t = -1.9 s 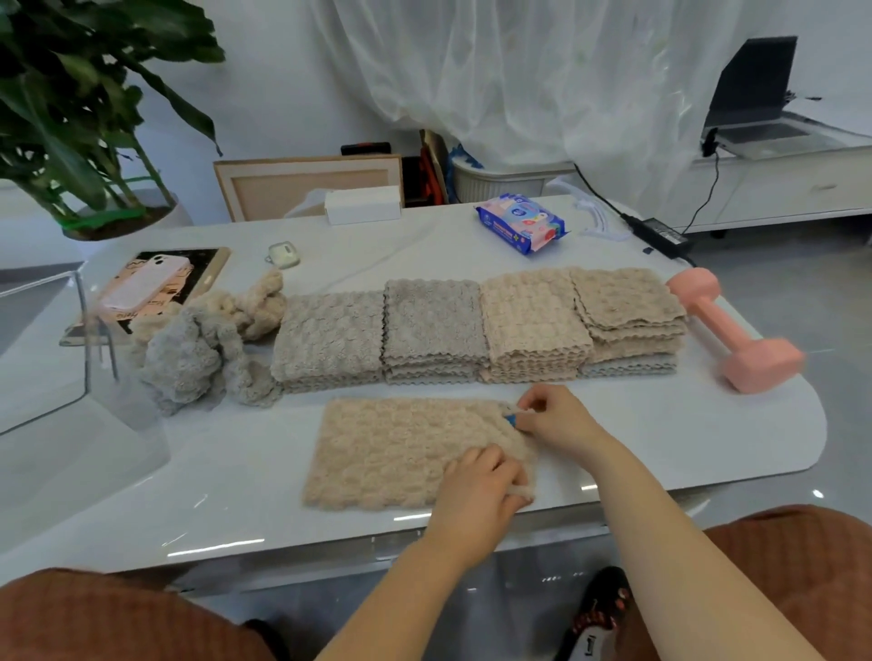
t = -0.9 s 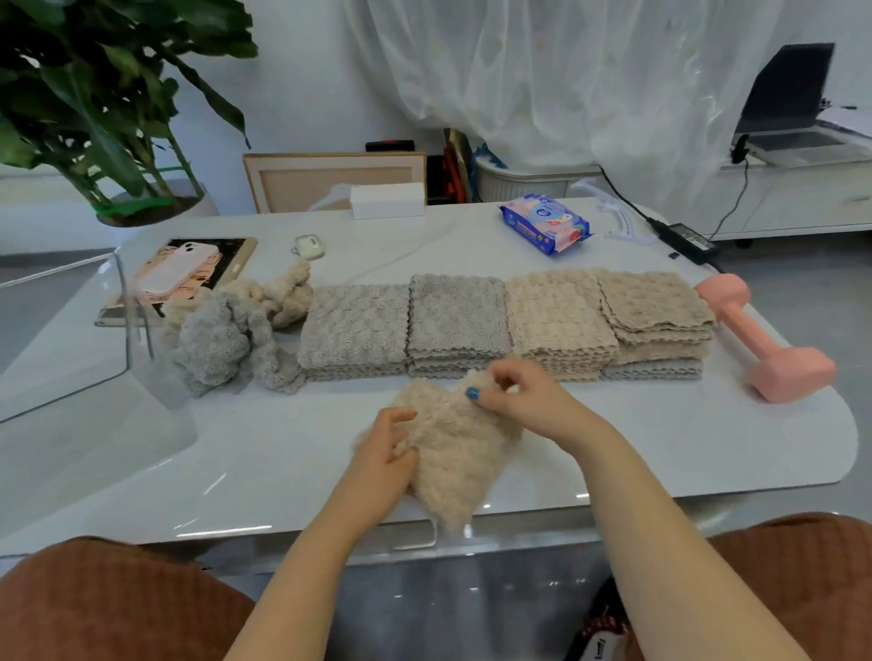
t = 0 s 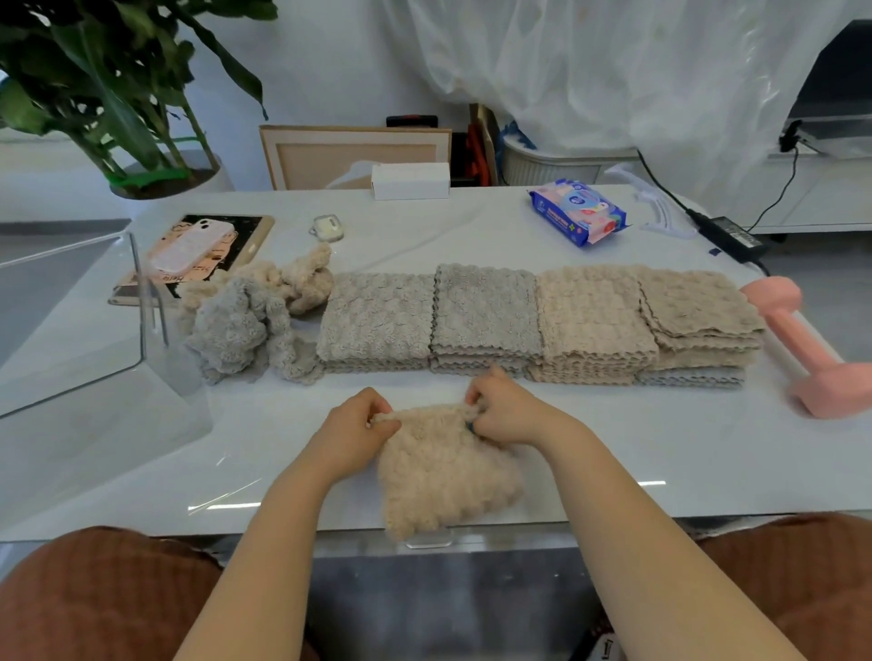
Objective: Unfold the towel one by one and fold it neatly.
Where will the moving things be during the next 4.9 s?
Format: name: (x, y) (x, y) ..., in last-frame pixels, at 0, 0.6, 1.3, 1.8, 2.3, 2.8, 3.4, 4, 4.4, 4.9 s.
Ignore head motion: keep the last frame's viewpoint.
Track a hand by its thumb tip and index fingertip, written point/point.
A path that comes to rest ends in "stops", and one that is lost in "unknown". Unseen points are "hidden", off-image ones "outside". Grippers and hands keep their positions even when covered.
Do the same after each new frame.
beige textured towel: (444, 467) (487, 458) (485, 452) (502, 431) (688, 314) (670, 315) (692, 305) stops
grey textured towel: (243, 328) (243, 328) (243, 328) (243, 328) (243, 328) (243, 328) (243, 328) (253, 330) (291, 383) (392, 415)
left hand: (395, 419)/(388, 419) (446, 500)/(452, 477) (466, 436)/(421, 432) (485, 438)/(449, 383) (657, 324)/(654, 289) (658, 332)/(641, 299) (495, 316)/(512, 308) (303, 389)/(301, 362) (307, 418)/(310, 411) (364, 425)/(341, 385)
right hand: (477, 418)/(465, 409) (589, 459)/(542, 474) (511, 423)/(528, 421) (533, 429)/(532, 378) (725, 323)/(758, 305) (710, 333)/(693, 317) (644, 297)/(626, 282) (393, 440)/(372, 439) (342, 404)/(331, 412) (423, 414)/(403, 403)

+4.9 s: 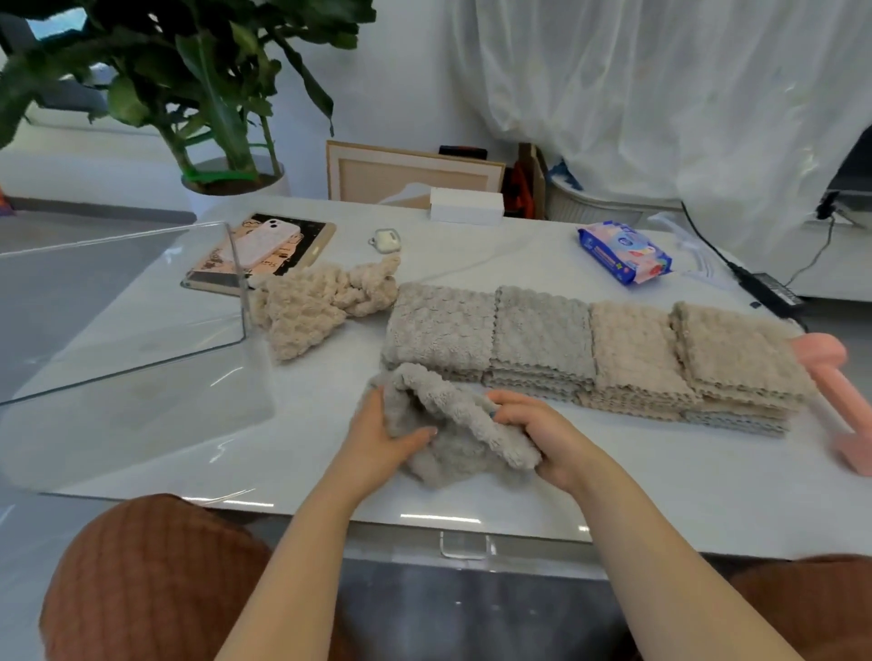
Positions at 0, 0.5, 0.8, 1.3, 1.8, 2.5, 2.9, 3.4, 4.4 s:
grey textured towel: (450, 423) (537, 456) (523, 463) (514, 460) (517, 431) (507, 449) (508, 450) (507, 446) (494, 456)
left hand: (434, 427)/(411, 387) (493, 384)/(493, 388) (481, 458)/(448, 398) (447, 420)/(438, 424) (412, 405)/(448, 389) (433, 437)/(453, 407) (436, 415)/(434, 392) (440, 422)/(408, 420) (423, 417)/(384, 411)
right hand: (489, 424)/(474, 411) (656, 419)/(657, 426) (641, 450)/(650, 458) (560, 507)/(571, 517) (644, 419)/(656, 416) (609, 446)/(615, 417) (616, 463)/(599, 401) (628, 436)/(640, 419) (608, 459)/(620, 469)

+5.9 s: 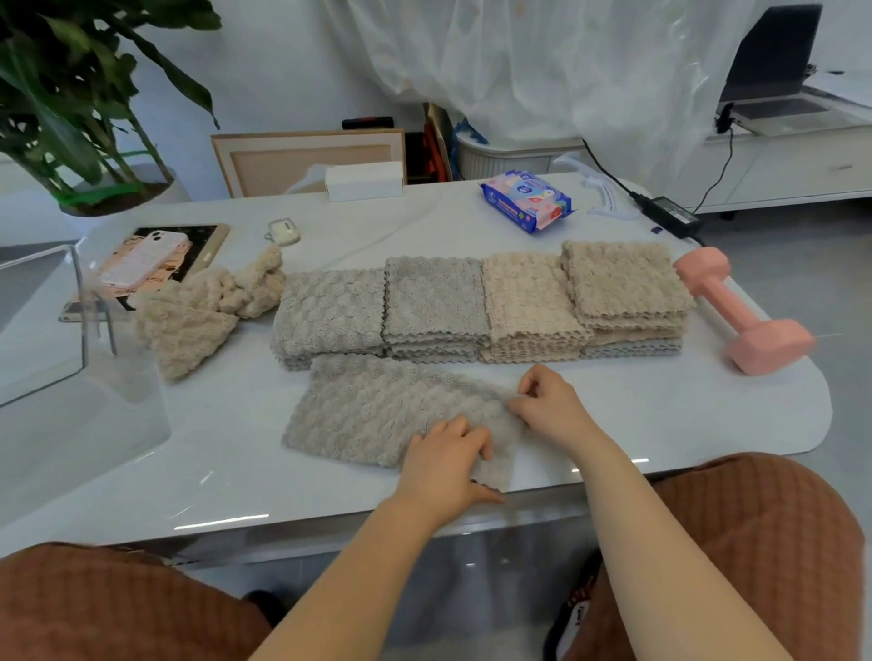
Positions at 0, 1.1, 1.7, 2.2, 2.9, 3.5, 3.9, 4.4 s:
grey textured towel: (402, 416) (393, 436) (412, 424) (406, 436) (418, 350) (438, 295) (437, 288) (437, 288)
left hand: (506, 484)/(485, 448) (326, 427)/(331, 433) (377, 401)/(363, 391) (353, 413)/(331, 442) (380, 342)/(343, 305) (404, 317)/(394, 263) (311, 325)/(304, 303) (220, 353)/(221, 333)
right hand: (514, 405)/(521, 394) (401, 375)/(410, 375) (454, 382)/(444, 370) (490, 392)/(483, 399) (471, 362)/(464, 332) (461, 325)/(464, 276) (435, 333)/(425, 312) (384, 401)/(378, 388)

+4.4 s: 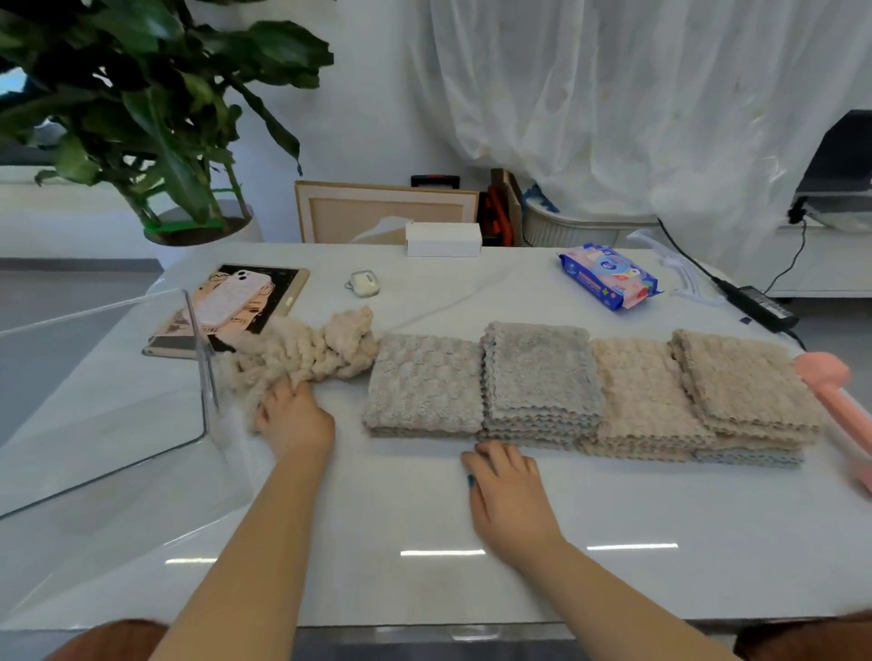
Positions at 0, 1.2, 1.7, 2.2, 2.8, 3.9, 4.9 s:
light beige textured towel: (272, 361) (421, 498) (607, 503) (633, 445) (593, 581) (588, 548) (544, 516)
left hand: (306, 410)/(306, 387) (341, 551)/(356, 522) (469, 448)/(462, 473) (468, 434)/(471, 437) (449, 537)/(447, 549) (527, 507)/(492, 484) (454, 455)/(424, 433)
right hand: (479, 486)/(469, 468) (489, 504)/(486, 499) (706, 473)/(753, 528) (773, 493)/(762, 461) (687, 535)/(706, 557) (650, 494)/(650, 498) (629, 467)/(627, 466)

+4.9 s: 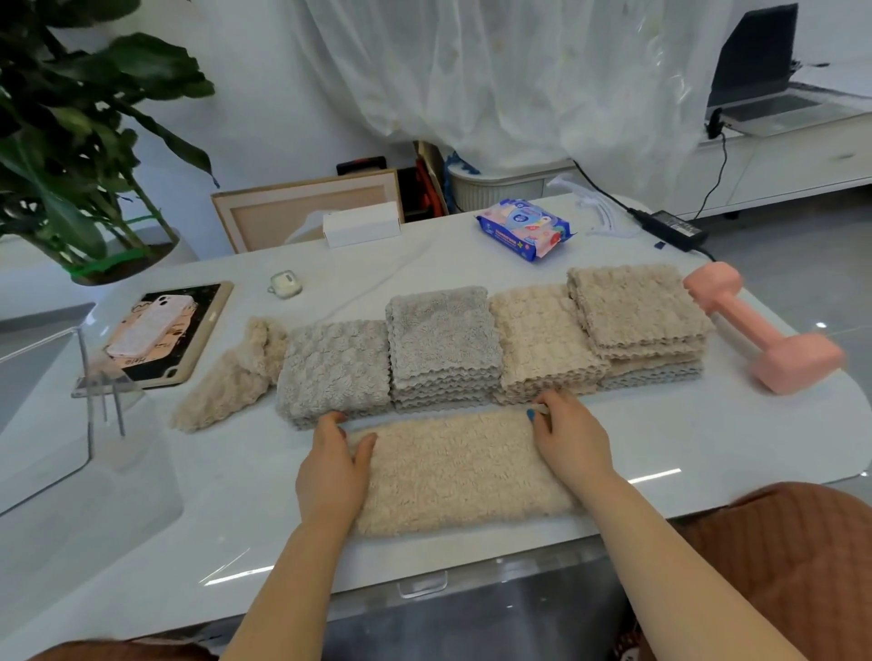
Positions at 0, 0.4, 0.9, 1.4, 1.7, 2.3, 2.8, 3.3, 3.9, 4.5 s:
light beige textured towel: (455, 470) (457, 479) (417, 483) (469, 514) (418, 512) (451, 501) (464, 489) (466, 484) (467, 506) (450, 491)
left hand: (369, 431)/(340, 416) (376, 477)/(340, 485) (545, 591)/(523, 547) (487, 536)/(484, 534) (349, 497)/(345, 513) (420, 484)/(396, 474) (421, 492)/(401, 500) (415, 449)/(407, 456) (417, 463)/(411, 490) (400, 471)/(359, 461)
right hand: (537, 409)/(538, 408) (537, 424)/(536, 421) (538, 446)/(528, 434) (548, 489)/(525, 475) (403, 445)/(403, 445) (489, 441)/(470, 441) (544, 492)/(523, 496) (502, 442)/(519, 438) (499, 449)/(517, 476) (491, 444)/(506, 440)

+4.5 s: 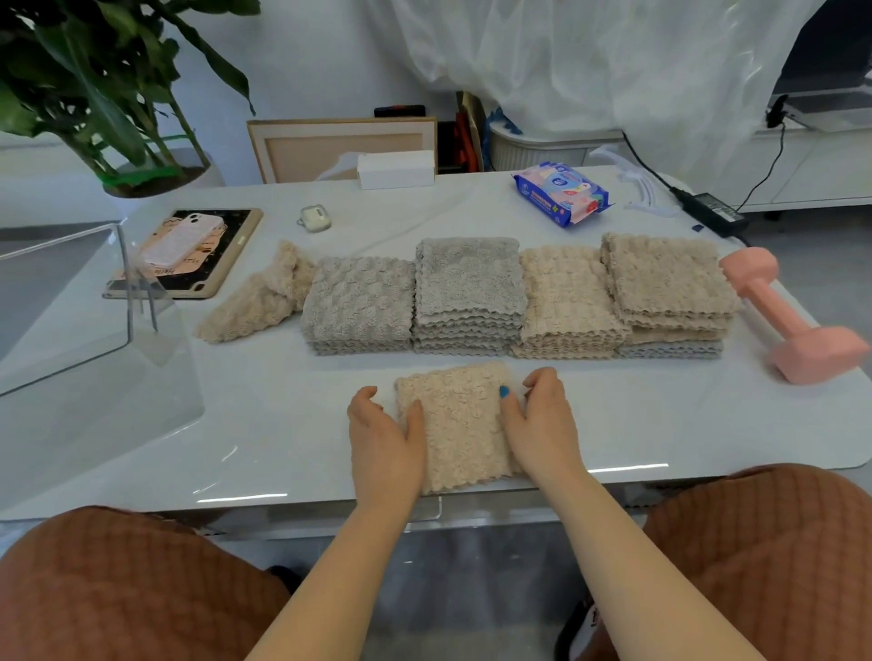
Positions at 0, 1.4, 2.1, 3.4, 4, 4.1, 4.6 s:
light beige textured towel: (459, 427) (566, 278) stops
beige textured towel: (262, 296) (262, 296) (259, 296) (410, 419) (456, 389) (459, 397) (480, 409)
left hand: (414, 402)/(375, 388) (425, 355)/(436, 327) (256, 336)/(215, 311) (313, 485)/(341, 478) (319, 433)/(360, 424) (358, 453)/(395, 464) (408, 378)/(409, 363)
right hand: (504, 390)/(519, 388) (533, 329)/(521, 303) (398, 400)/(395, 390) (514, 401)/(479, 375) (555, 368)/(536, 347) (556, 367)/(538, 341) (586, 376)/(565, 345)

